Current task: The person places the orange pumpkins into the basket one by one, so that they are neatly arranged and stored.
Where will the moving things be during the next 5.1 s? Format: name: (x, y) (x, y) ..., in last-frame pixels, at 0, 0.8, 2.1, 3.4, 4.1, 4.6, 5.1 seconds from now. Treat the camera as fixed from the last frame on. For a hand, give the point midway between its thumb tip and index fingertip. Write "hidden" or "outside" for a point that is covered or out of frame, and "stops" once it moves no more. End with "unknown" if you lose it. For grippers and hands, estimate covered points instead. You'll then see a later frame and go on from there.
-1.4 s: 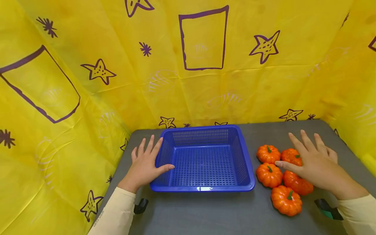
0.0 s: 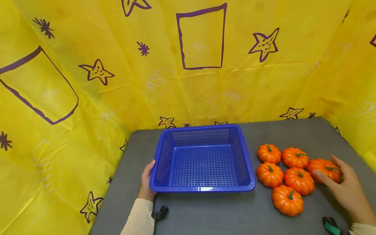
small orange pumpkin: (324, 170) (323, 171) (326, 163) (281, 146) (250, 147) (237, 144) (227, 142)
right hand: (326, 164) (328, 166) (335, 159) (289, 142) (256, 146) (242, 141) (231, 138)

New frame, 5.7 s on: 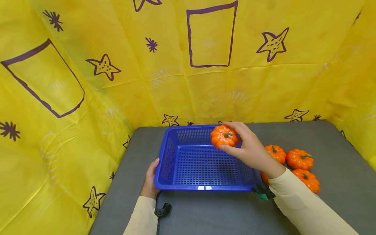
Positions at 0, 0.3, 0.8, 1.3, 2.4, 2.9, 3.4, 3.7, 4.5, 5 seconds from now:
small orange pumpkin: (225, 137) (214, 137) (203, 137) (196, 136) (182, 138) (184, 148) stops
right hand: (220, 136) (210, 136) (197, 136) (190, 134) (177, 136) (179, 146) (180, 148) (181, 147) (182, 138) (184, 130)

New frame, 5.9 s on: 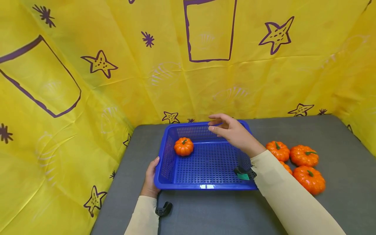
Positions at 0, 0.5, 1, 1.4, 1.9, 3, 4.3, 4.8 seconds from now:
right hand: (207, 123) (227, 123) (253, 124) (279, 128) (304, 138) (315, 171) (310, 176) (316, 174)

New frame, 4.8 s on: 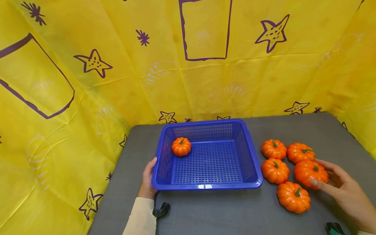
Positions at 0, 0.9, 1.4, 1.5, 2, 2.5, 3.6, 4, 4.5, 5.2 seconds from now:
small orange pumpkin: (311, 174) (309, 168) (298, 163) (294, 162) (276, 159) (249, 153) (208, 159) (196, 158) (181, 165) (173, 169)
right hand: (313, 171) (314, 166) (302, 162) (299, 162) (280, 158) (250, 152) (206, 158) (192, 158) (175, 164) (168, 168)

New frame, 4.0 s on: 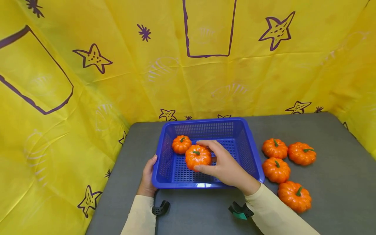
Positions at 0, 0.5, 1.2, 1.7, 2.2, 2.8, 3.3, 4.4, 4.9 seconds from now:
small orange pumpkin: (198, 157) (182, 163) (174, 168) (174, 170) (176, 171) (178, 172) stops
right hand: (193, 156) (176, 162) (168, 167) (168, 169) (172, 172) (172, 169) (174, 161) (207, 150) (237, 147)

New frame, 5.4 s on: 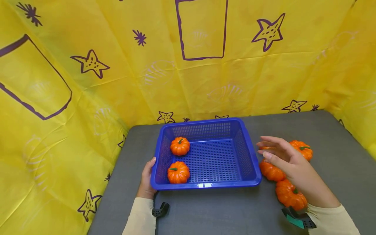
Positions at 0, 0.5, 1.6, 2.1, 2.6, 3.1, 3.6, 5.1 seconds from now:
small orange pumpkin: (291, 196) (291, 196) (291, 196) (291, 192) (291, 192) (299, 184) (300, 176) (284, 168)
right hand: (263, 146) (284, 157) (291, 184) (290, 189) (291, 190) (301, 182) (305, 174) (295, 169)

